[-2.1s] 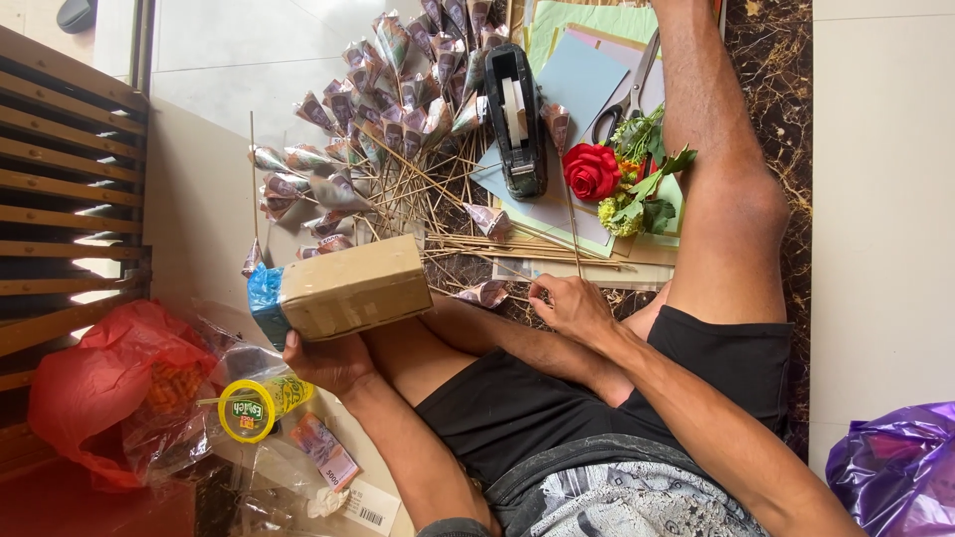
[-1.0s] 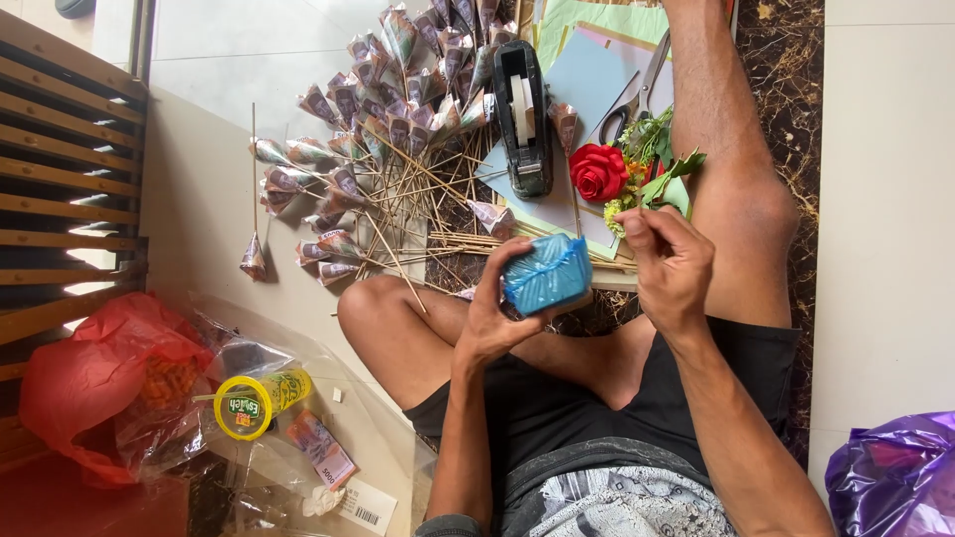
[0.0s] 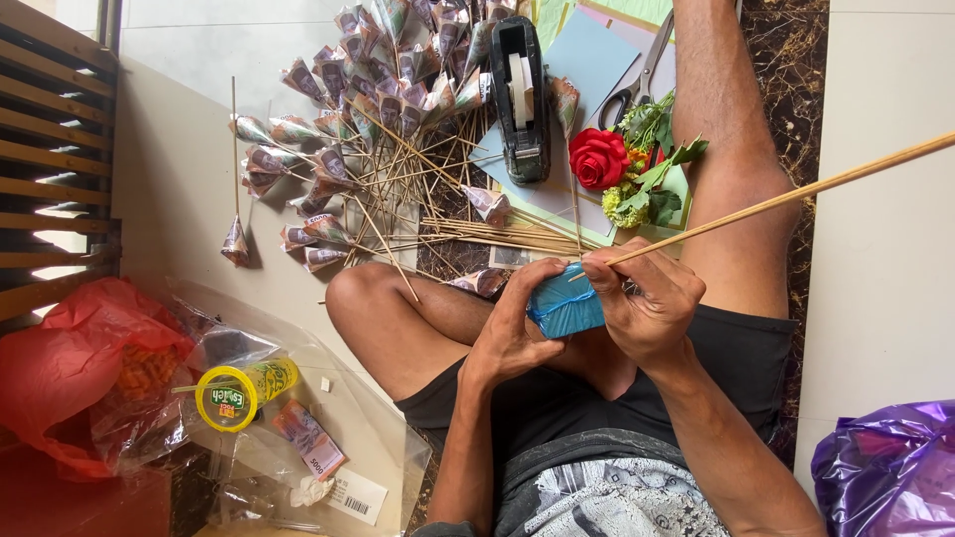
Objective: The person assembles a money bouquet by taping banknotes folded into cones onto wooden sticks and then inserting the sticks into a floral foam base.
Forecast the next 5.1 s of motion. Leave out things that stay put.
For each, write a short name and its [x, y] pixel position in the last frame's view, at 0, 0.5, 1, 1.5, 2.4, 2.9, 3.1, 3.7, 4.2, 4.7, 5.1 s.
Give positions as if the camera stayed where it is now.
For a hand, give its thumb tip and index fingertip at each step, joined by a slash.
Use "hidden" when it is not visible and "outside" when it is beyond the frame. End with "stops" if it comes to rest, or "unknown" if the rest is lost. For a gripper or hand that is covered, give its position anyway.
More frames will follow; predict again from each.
wooden stick with purple banknote cone: [783, 198] [780, 184] [779, 183] [739, 131] [693, 129] [662, 129] [654, 125] [637, 124] [629, 121] [605, 120] [583, 54]
right hand: [583, 258]/[584, 263] [575, 256]/[574, 260] [575, 260]/[576, 265] [573, 253]/[577, 262] [571, 255]/[579, 272] [566, 253]/[576, 268] [565, 253]/[575, 265] [559, 258]/[572, 270] [559, 259]/[572, 274] [556, 263]/[570, 280] [558, 272]/[565, 273]

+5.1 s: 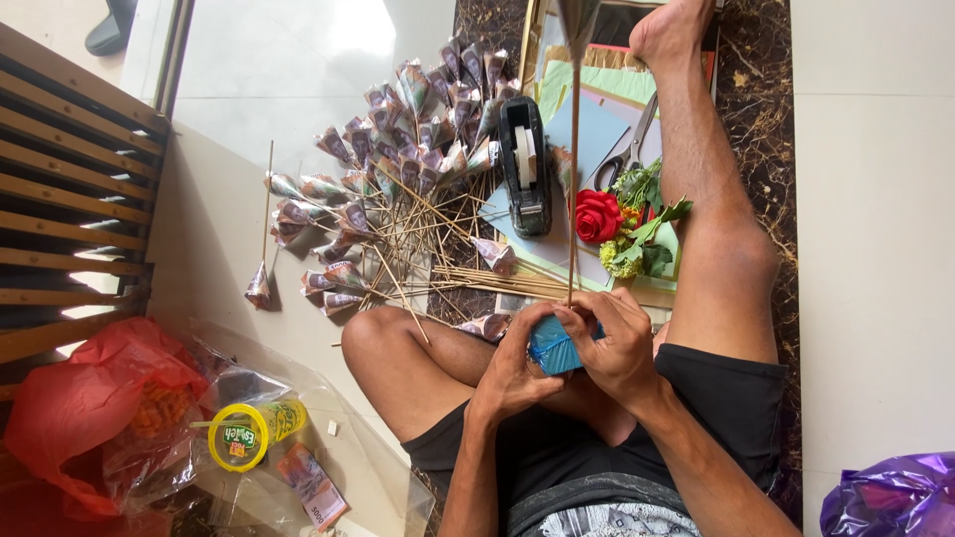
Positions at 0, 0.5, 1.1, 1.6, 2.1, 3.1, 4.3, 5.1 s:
wooden stick with purple banknote cone: [575, 127] [576, 122] [608, 126] [615, 123] [612, 124] [602, 122] [599, 123] [630, 144]
right hand: [557, 307]/[564, 310] [560, 299]/[563, 309] [567, 305]/[566, 315] [568, 306]/[569, 316] [567, 305]/[568, 316] [564, 304]/[570, 309] [563, 299]/[568, 307] [572, 275]/[577, 284]

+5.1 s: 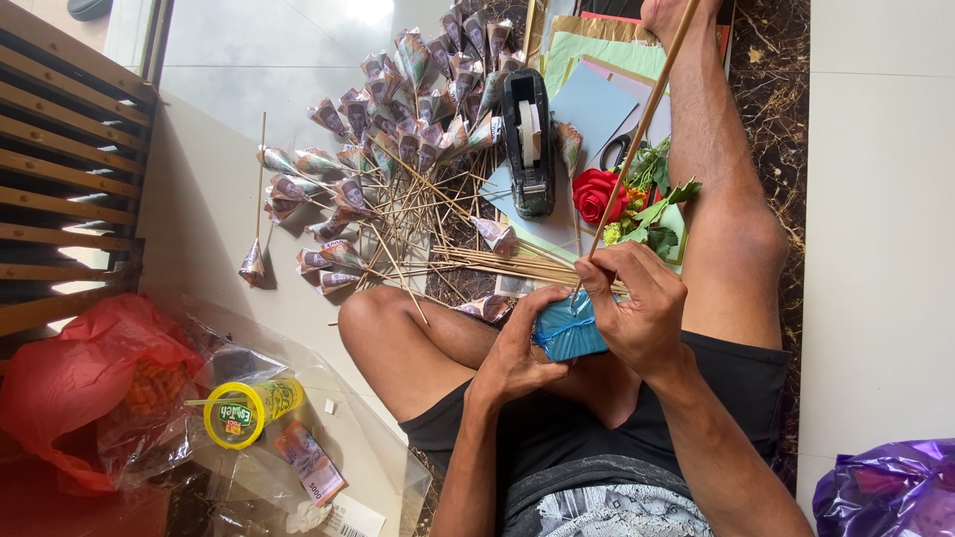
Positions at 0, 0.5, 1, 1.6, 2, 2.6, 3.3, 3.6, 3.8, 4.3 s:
wooden stick with purple banknote cone: [646, 119] [589, 122] [611, 124] [577, 118] [587, 116] [580, 101] [576, 100] [580, 99] [576, 102] [574, 106]
right hand: [579, 258]/[584, 268] [565, 260]/[573, 272] [567, 262]/[579, 275] [561, 269]/[571, 281] [562, 273]/[572, 284] [564, 277]/[573, 290] [563, 285]/[573, 296] [566, 288]/[573, 298] stops

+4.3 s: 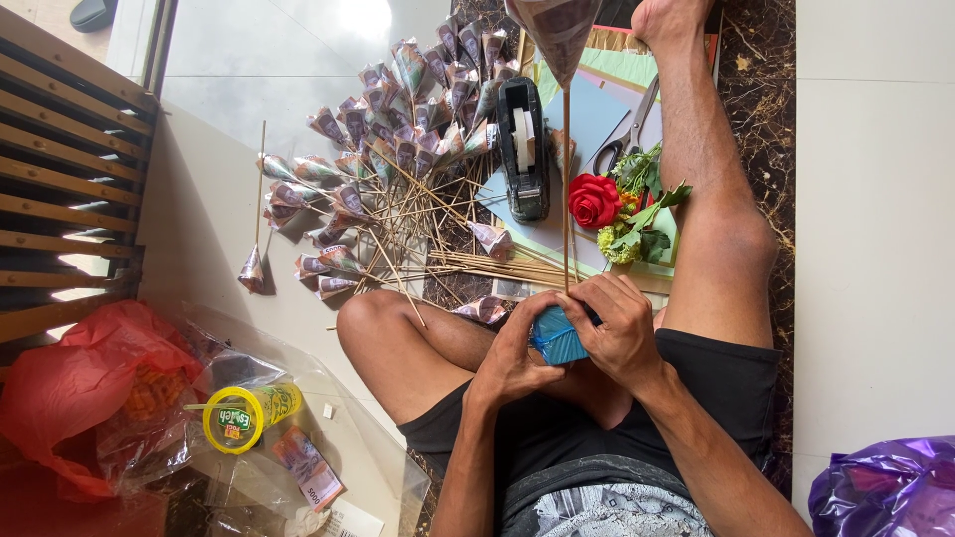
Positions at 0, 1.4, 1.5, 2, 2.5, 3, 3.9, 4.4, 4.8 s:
wooden stick with purple banknote cone: [566, 112] [561, 115] [556, 118] [557, 124] [550, 135] [551, 140] [555, 150] [554, 157] [554, 161]

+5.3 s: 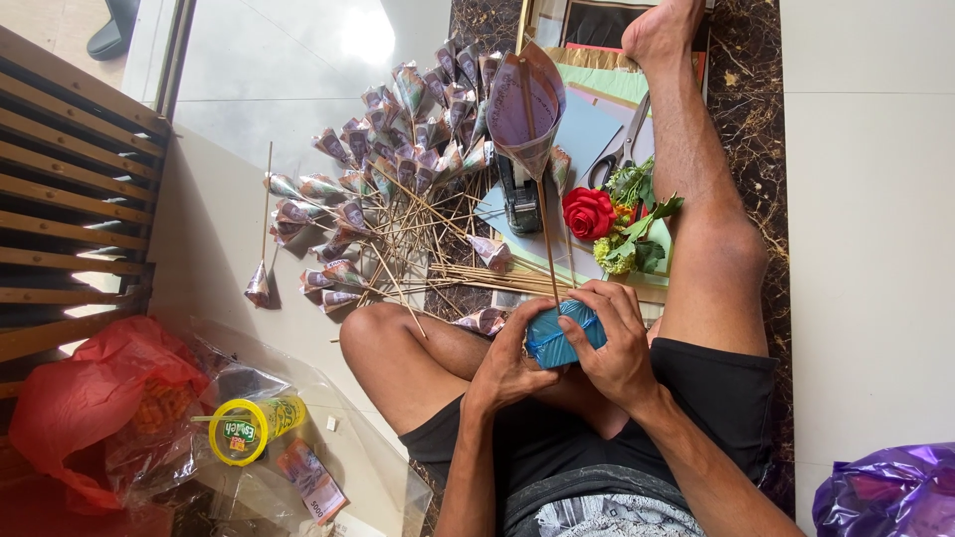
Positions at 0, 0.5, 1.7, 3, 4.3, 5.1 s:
wooden stick with purple banknote cone: hidden hidden hidden hidden [313, 223] [278, 188]
left hand: [554, 374]/[554, 302] [502, 333]/[482, 293] [469, 291]/[464, 297] [382, 245]/[392, 252] [349, 216]/[346, 226] [419, 271]/[426, 262]
right hand: [564, 316]/[571, 293] [590, 311]/[585, 281] [611, 282]/[604, 274] [569, 311]/[565, 294] stops

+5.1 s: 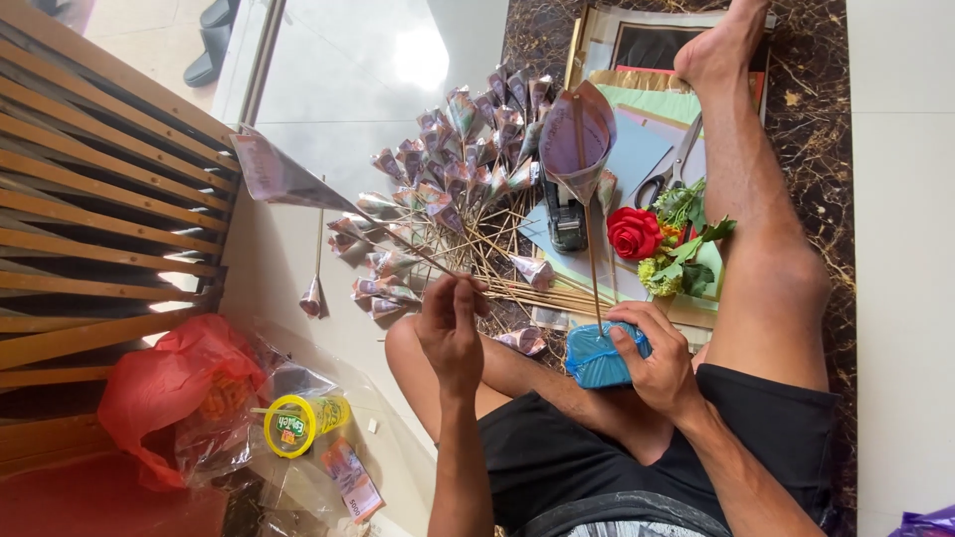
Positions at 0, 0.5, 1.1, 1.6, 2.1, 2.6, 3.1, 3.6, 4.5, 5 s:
wooden stick with purple banknote cone: [340, 204] [503, 243] [521, 236] [520, 230] [525, 237] [523, 239] [529, 243] [536, 245] [533, 249] [532, 255]
left hand: [463, 285]/[470, 277] [566, 311]/[569, 301] [576, 318]/[574, 305] [577, 320]/[577, 309] [582, 321]/[579, 311] [584, 322]/[580, 311] [584, 327]/[581, 315] stops
right hand: [613, 327]/[605, 318] [614, 329]/[603, 320] [612, 328]/[604, 319] [614, 327]/[603, 319] [612, 328]/[601, 320] [597, 327]/[598, 322] [596, 327]/[598, 328] [598, 334]/[601, 336] [599, 337]/[603, 338] [597, 387]/[604, 326]

